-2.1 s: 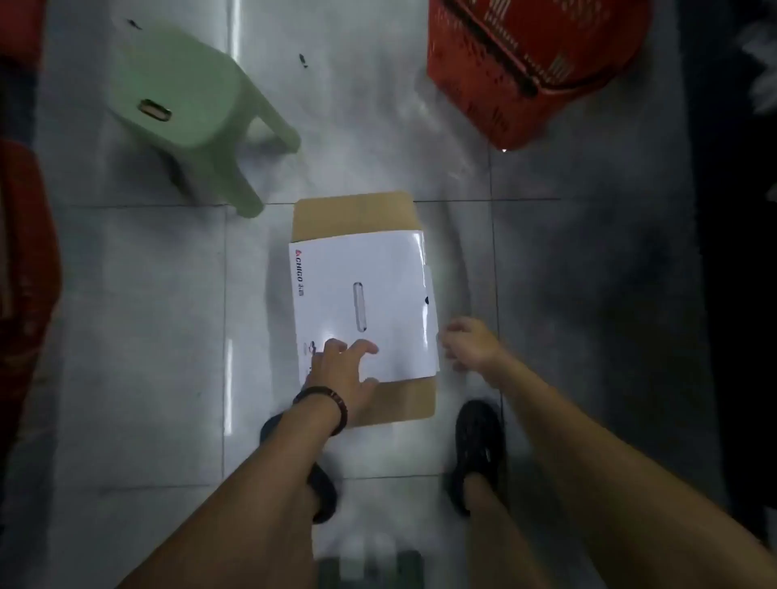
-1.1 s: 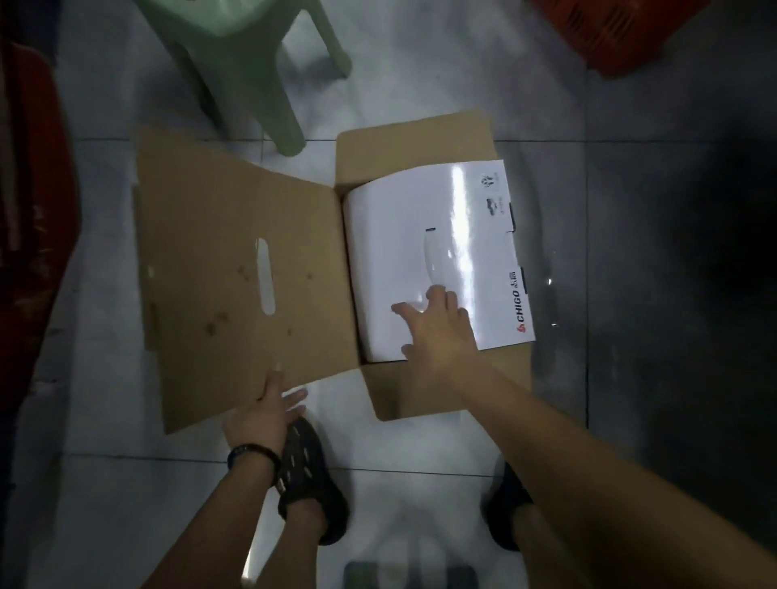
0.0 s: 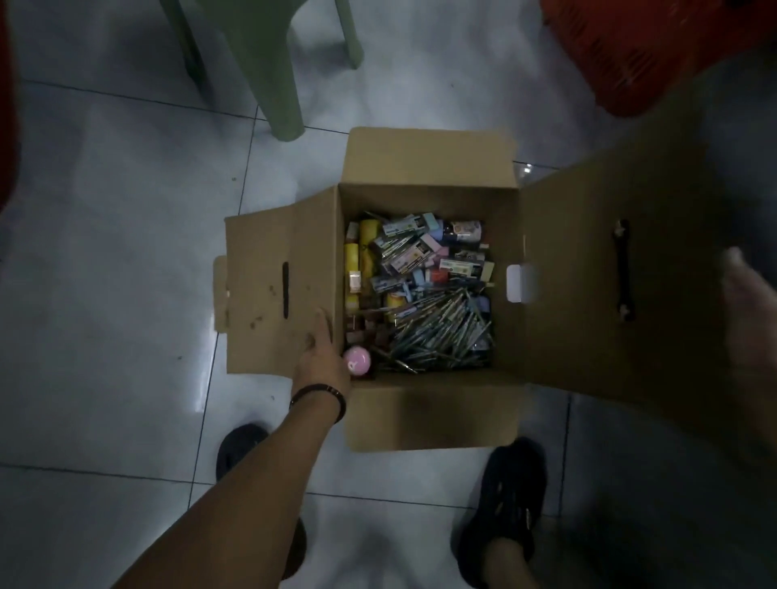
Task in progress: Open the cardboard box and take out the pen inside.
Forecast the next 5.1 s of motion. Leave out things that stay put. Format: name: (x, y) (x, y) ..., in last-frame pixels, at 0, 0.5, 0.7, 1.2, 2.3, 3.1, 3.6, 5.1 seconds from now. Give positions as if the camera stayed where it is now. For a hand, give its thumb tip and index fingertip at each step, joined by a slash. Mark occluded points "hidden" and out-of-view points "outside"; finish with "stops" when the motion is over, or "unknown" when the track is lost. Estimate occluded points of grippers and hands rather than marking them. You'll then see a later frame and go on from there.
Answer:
cardboard box with white lid: (421, 286) (418, 288) (402, 288) (402, 288) (402, 288) (402, 288) (402, 288) hidden

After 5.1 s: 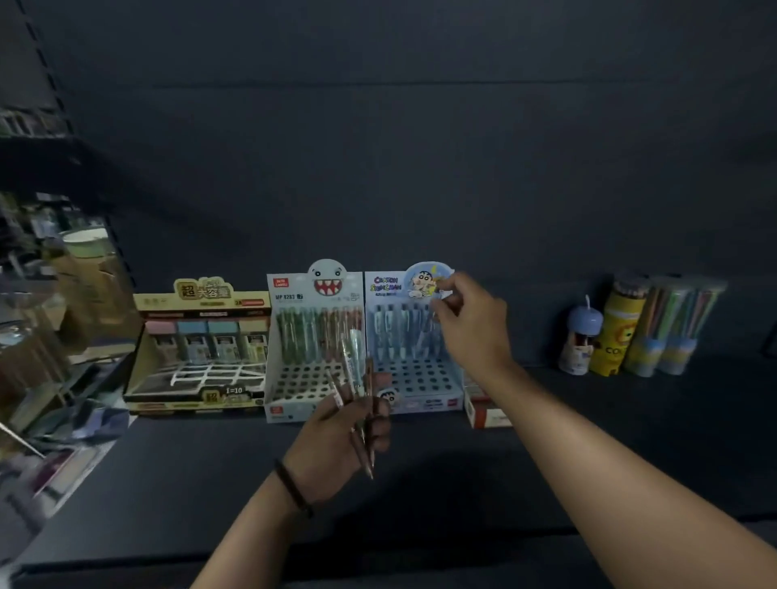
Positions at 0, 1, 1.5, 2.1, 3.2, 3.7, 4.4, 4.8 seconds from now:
bunch of assorted pens: (358, 401) (384, 395) (358, 387) (343, 387) (295, 367) (270, 366) (265, 366) (238, 372)
pale teal pen: (356, 364) (398, 349) (409, 321) (385, 330) hidden hidden hidden hidden
pink pen: hidden (407, 388) hidden hidden (325, 339) (328, 328) (309, 335) hidden
green pen: hidden hidden hidden hidden (300, 344) (279, 347) (279, 340) (275, 327)
rose-brown pen: hidden hidden hidden hidden hidden hidden (252, 395) (237, 372)
left hand: (381, 402)/(394, 385) (402, 386)/(406, 391) (369, 387)/(384, 382) (357, 394)/(365, 381) (305, 374)/(323, 365) (273, 382)/(276, 378) (271, 377)/(275, 375) (252, 368)/(260, 369)
right hand: (437, 300)/(439, 295) (385, 330)/(386, 332) (416, 295)/(417, 283) (377, 304)/(381, 293) (334, 317)/(330, 304) (334, 308)/(333, 292) (306, 304)/(311, 296) (286, 305)/(288, 294)

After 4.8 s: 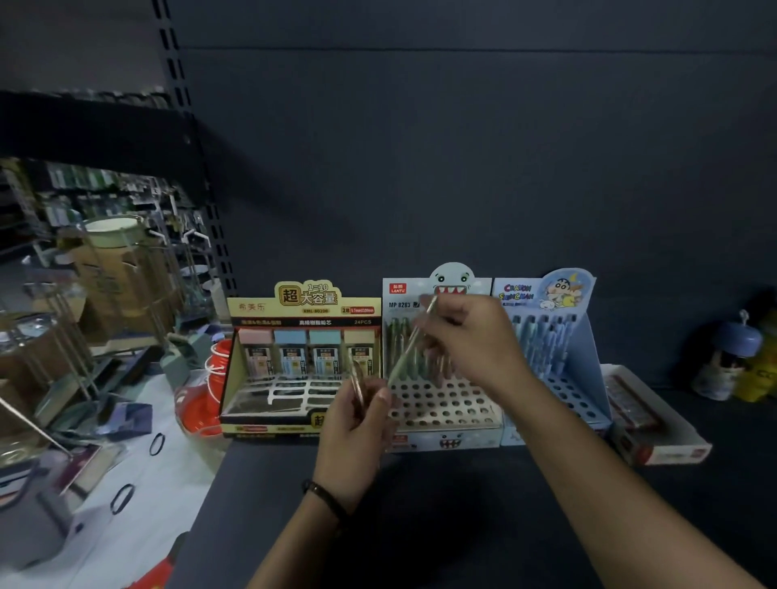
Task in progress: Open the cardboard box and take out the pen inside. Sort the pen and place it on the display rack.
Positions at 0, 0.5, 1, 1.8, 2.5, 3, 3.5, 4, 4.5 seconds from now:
green pen: (410, 344) (400, 349) (396, 352) hidden hidden hidden hidden hidden hidden
rose-brown pen: (361, 395) (348, 367) (372, 363) (463, 345) (451, 351) hidden hidden hidden hidden
left hand: (379, 390)/(386, 391) (351, 388)/(363, 358) (374, 404)/(370, 363) (443, 422)/(450, 401) (453, 466)/(454, 431) (467, 462)/(474, 440) outside unknown
right hand: (423, 317)/(420, 303) (397, 326)/(399, 300) (406, 324)/(393, 316) (475, 318)/(475, 302) (462, 326)/(455, 316) (503, 359)/(497, 337) outside unknown

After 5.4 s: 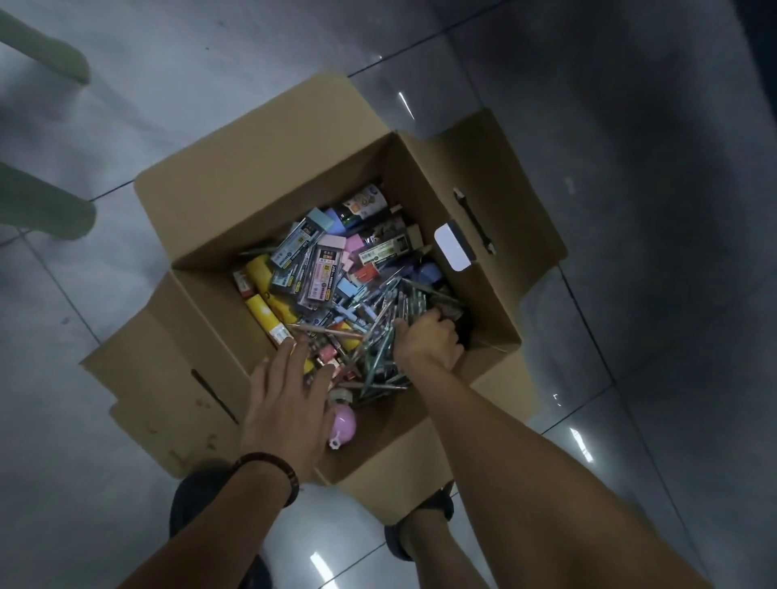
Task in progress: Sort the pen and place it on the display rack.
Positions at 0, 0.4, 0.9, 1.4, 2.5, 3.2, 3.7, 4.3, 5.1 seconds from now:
left hand: (323, 422)/(315, 375) (340, 368)/(341, 355) unknown
right hand: (400, 319)/(432, 318) (410, 302)/(413, 303) unknown

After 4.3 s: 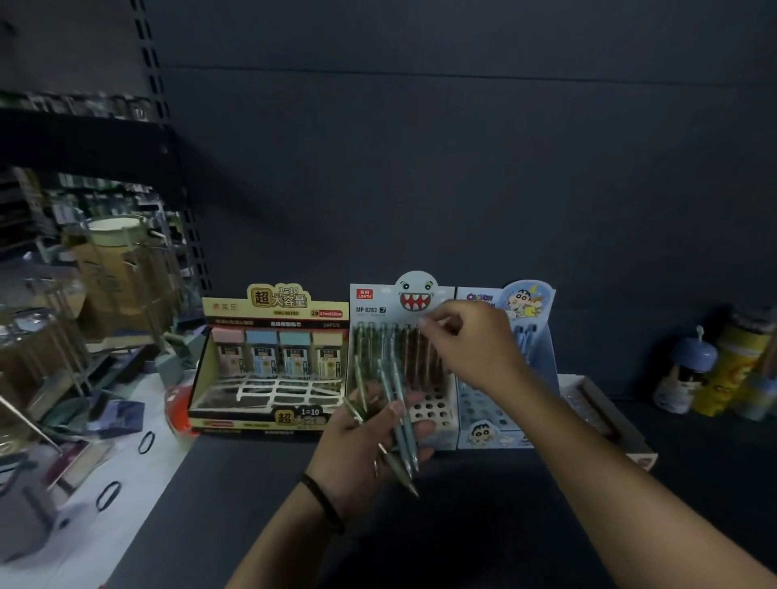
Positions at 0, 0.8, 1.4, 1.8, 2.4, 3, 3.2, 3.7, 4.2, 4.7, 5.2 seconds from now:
bunch of green and teal pens: (388, 419) (425, 423) (437, 414) (458, 420) (432, 419) (419, 391) (403, 391) (321, 369) (332, 375) hidden hidden
teal pen: (399, 395) (505, 344) (486, 359) hidden hidden hidden hidden hidden hidden hidden hidden
teal pen: (393, 419) (422, 402) (444, 390) (486, 378) (507, 349) hidden hidden hidden hidden hidden hidden
olive green pen: hidden hidden hidden hidden hidden (412, 379) (400, 375) (392, 336) (375, 352) hidden hidden
olive green pen: hidden hidden hidden hidden hidden hidden hidden (321, 369) (333, 375) (350, 373) (366, 351)
left hand: (399, 408)/(400, 394) (444, 383)/(448, 382) (454, 408)/(455, 377) (489, 395)/(487, 377) (442, 410)/(458, 397) (432, 409)/(444, 387) (411, 407)/(423, 387) (326, 391)/(339, 369) (324, 404)/(325, 399) (345, 405)/(336, 394) (360, 424)/(349, 407)
right hand: (423, 321)/(422, 326) (512, 321)/(513, 296) (495, 340)/(489, 352) (486, 348)/(484, 329) (512, 325)/(513, 301) (489, 325)/(484, 315) (402, 358)/(408, 337) (403, 304)/(405, 282) (373, 334)/(373, 319) (352, 346)/(361, 347) (366, 325)/(370, 318)

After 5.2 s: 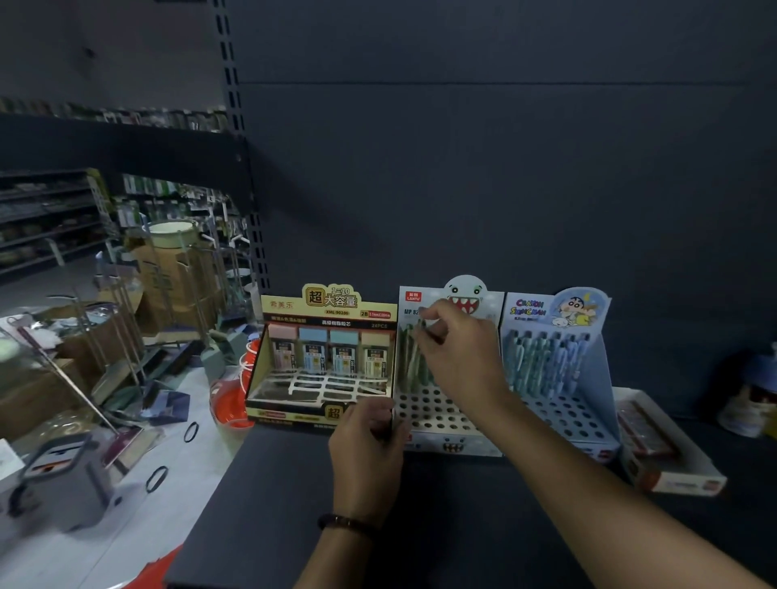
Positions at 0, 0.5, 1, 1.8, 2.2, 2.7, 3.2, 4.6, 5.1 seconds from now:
left hand: (406, 424)/(397, 406) (401, 422)/(394, 412) outside unknown
right hand: (416, 327)/(420, 320) (420, 351)/(419, 321) outside unknown

